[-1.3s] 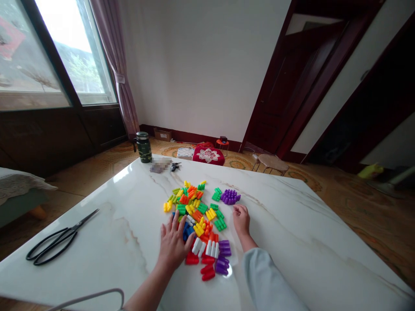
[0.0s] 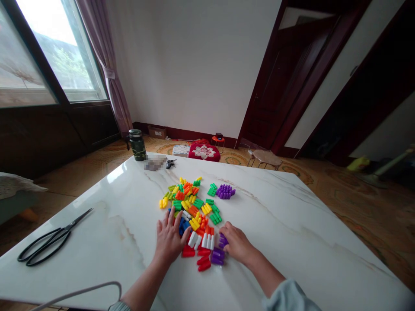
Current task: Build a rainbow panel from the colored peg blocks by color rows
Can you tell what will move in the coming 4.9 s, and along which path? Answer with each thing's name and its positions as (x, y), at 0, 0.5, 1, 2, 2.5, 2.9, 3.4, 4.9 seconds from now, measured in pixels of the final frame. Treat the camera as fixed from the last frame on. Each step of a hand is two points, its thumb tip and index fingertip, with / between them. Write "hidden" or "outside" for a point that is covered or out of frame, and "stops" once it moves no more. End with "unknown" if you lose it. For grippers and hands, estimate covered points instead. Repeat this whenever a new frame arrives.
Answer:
purple peg block: (223, 241) (238, 200) (236, 196) (233, 195) stops
right hand: (228, 248)/(219, 237) (240, 200)/(239, 199) (236, 200)/(238, 198) (231, 201)/(236, 188) (231, 202)/(235, 189) (222, 202)/(219, 198) (203, 194)/(203, 189) (231, 200)/(229, 201)

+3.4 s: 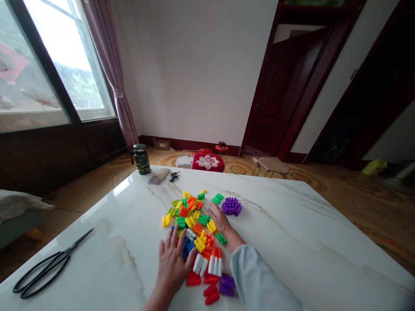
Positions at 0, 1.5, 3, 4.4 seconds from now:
purple peg block: (227, 285) (227, 285) (251, 263) (229, 218)
right hand: (207, 209)/(208, 203) (239, 215)/(236, 215) (253, 254)/(250, 252) (236, 228)/(234, 228)

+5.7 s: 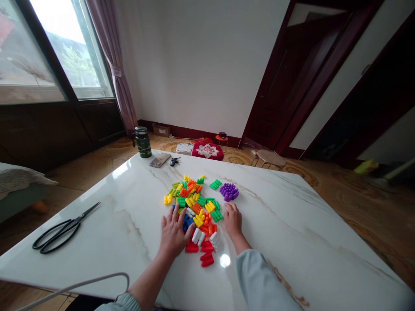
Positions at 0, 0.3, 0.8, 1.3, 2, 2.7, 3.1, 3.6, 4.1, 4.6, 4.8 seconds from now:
left hand: (191, 223)/(186, 210) (191, 223)/(186, 210) (179, 218)/(181, 209) (183, 227)/(184, 216) (195, 199)/(194, 189) (199, 191)/(201, 187) (188, 220)/(187, 206) (186, 232)/(186, 214) stops
right hand: (228, 211)/(224, 204) (225, 214)/(222, 210) (215, 230)/(220, 215) (211, 231)/(217, 218) (212, 230)/(217, 218) stops

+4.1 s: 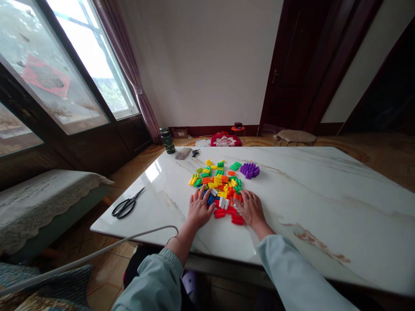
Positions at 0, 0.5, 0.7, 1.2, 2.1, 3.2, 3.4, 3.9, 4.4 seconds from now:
right hand: (235, 199)/(239, 191) (235, 199)/(240, 191) (236, 199)/(240, 192) (247, 191)/(247, 186) (245, 181)/(244, 178) (254, 180)/(251, 177) (245, 180)/(239, 176) (234, 172)/(231, 167) (240, 178)/(238, 176)

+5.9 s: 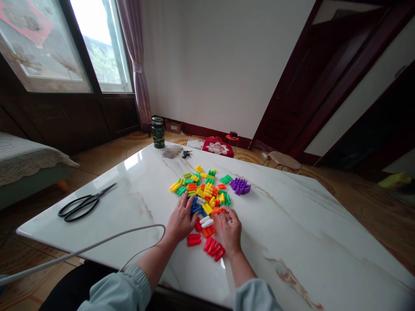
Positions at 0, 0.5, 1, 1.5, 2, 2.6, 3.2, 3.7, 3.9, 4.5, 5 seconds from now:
orange peg block: (219, 211) (234, 209) (243, 212) (239, 203) (232, 192) stops
right hand: (224, 211)/(221, 209) (239, 212)/(237, 206) (250, 210)/(240, 203) (239, 203)/(238, 200) (238, 198)/(235, 200) (241, 201)/(238, 194) (241, 200)/(236, 196) (232, 196)/(228, 194) (233, 197)/(227, 194) (234, 198)/(230, 193) (217, 194)/(215, 185)

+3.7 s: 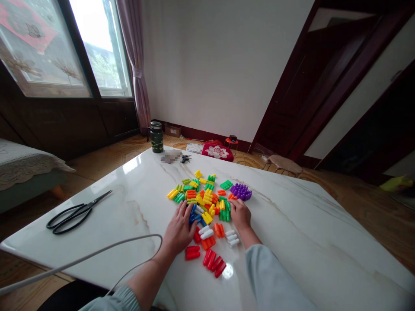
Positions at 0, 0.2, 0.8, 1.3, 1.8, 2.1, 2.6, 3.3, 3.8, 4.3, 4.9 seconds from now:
orange peg block: (215, 198) (215, 198) (215, 198) (216, 197) (222, 195) (244, 206) (245, 204) (242, 201) stops
orange peg block: (191, 194) (191, 194) (191, 194) (191, 194) (191, 194) (191, 194) (191, 194) (191, 194) (191, 194) (191, 194) (221, 199)
right hand: (233, 203)/(228, 201) (233, 204)/(228, 200) (235, 205)/(230, 200) (217, 201)/(214, 191) (223, 196)/(220, 195) (242, 205)/(243, 207) (248, 210)/(247, 210) (244, 208)/(241, 204) (237, 205)/(234, 203) (190, 196)/(193, 188) (218, 200)/(220, 195)

